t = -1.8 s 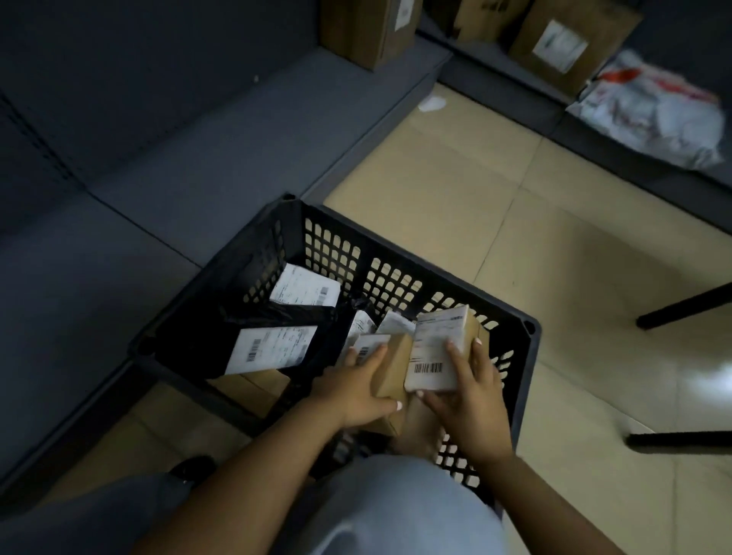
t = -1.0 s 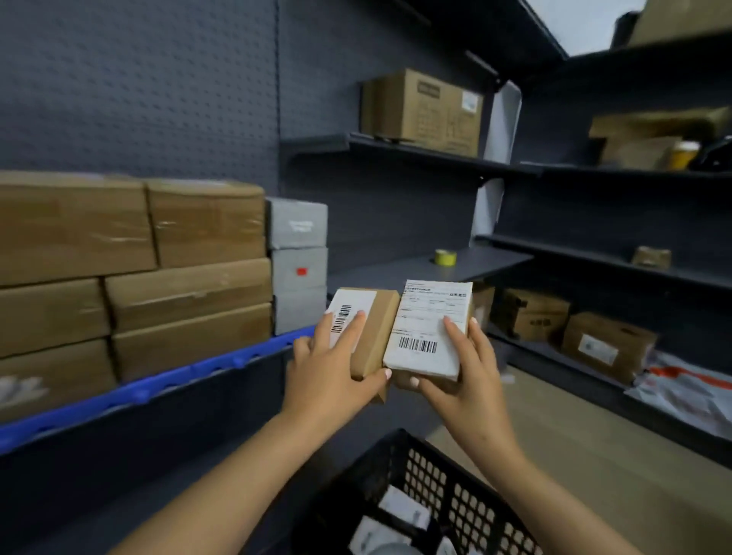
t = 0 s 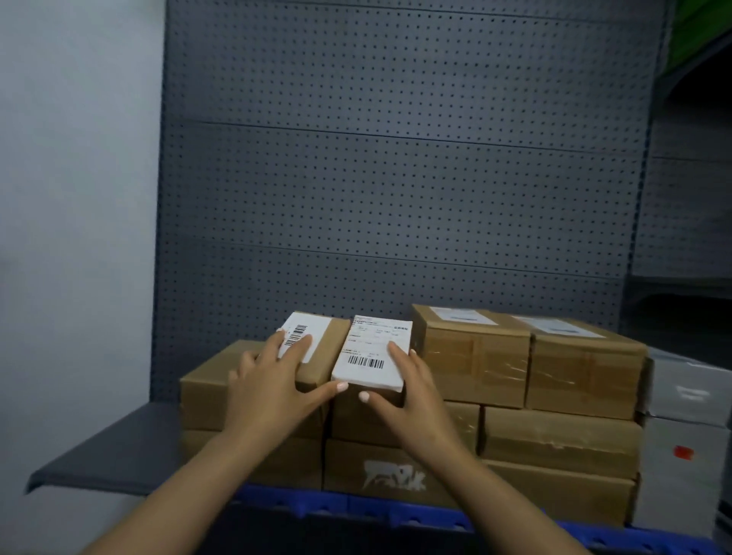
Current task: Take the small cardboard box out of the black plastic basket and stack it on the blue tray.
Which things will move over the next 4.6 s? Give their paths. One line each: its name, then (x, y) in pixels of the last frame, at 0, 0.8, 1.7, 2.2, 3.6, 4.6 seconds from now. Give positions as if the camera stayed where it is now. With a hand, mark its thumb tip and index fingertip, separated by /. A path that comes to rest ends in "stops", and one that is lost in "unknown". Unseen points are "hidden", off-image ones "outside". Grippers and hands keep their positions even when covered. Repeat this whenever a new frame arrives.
small brown cardboard box with barcode label: (311, 347) (291, 334) (299, 346) (329, 338) (344, 329) (345, 334)
small cardboard box with white label top: (373, 356) (338, 347) (345, 353) (372, 353) (389, 341) (388, 338)
left hand: (345, 380)/(308, 330) (321, 340)/(293, 315) (327, 355)/(304, 320) (358, 352)/(335, 322) (391, 360)/(381, 321) (397, 379)/(388, 370)
right hand: (364, 388)/(390, 336) (332, 348)/(359, 316) (353, 360)/(372, 313) (437, 343)/(448, 314) (435, 350)/(454, 329) (440, 346)/(453, 311)

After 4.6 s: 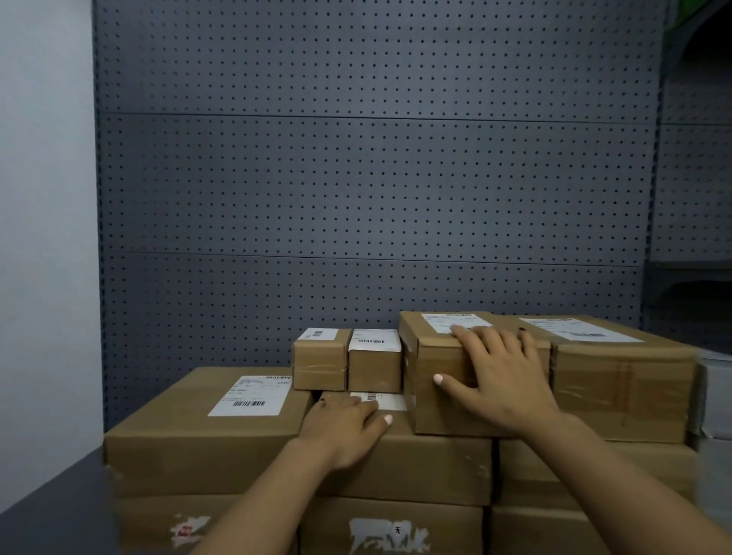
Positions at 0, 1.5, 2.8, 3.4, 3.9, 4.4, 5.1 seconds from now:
left hand: (388, 413)/(377, 398) outside unknown

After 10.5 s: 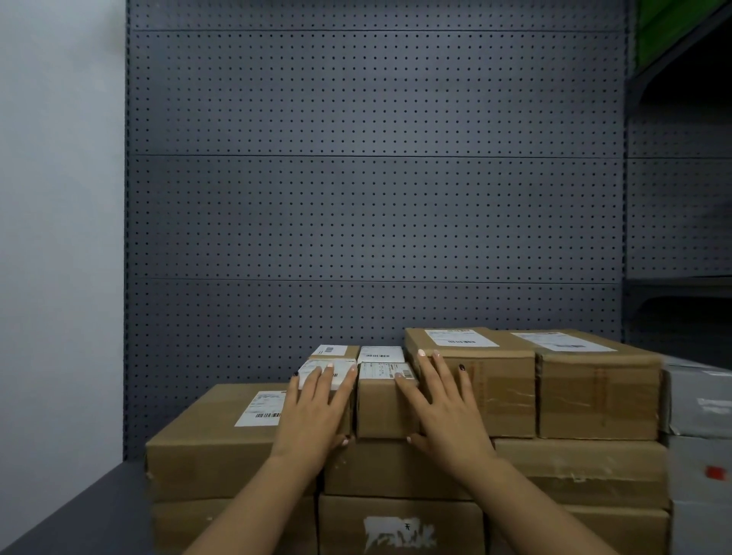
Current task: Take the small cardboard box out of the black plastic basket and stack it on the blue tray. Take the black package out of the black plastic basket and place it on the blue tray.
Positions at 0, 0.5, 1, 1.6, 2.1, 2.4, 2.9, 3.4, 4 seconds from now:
left hand: (354, 424)/(351, 355) (369, 421)/(350, 354) (466, 539)/(441, 446) outside outside outside outside outside outside
right hand: (408, 442)/(397, 370) (400, 455)/(403, 381) outside/(577, 527) outside unknown

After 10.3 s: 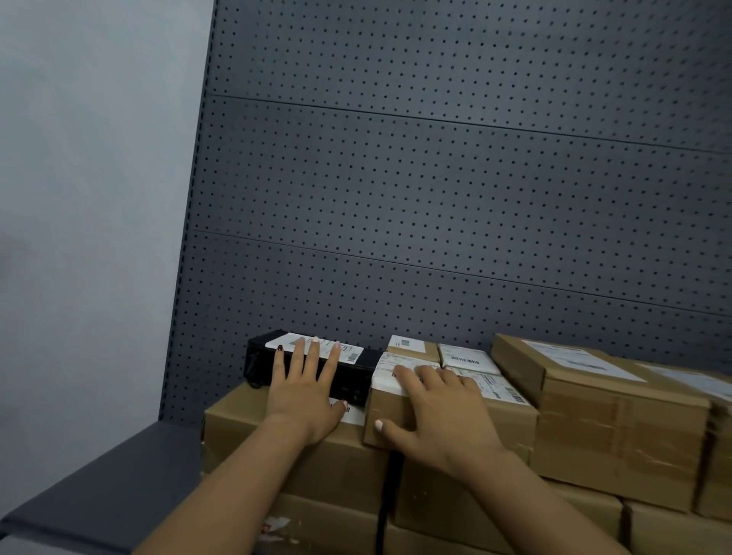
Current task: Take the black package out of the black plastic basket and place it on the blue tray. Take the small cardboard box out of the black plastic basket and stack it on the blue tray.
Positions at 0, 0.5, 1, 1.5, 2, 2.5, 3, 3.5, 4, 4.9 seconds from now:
left hand: (349, 390)/(336, 335) (344, 467)/(342, 385) outside unknown

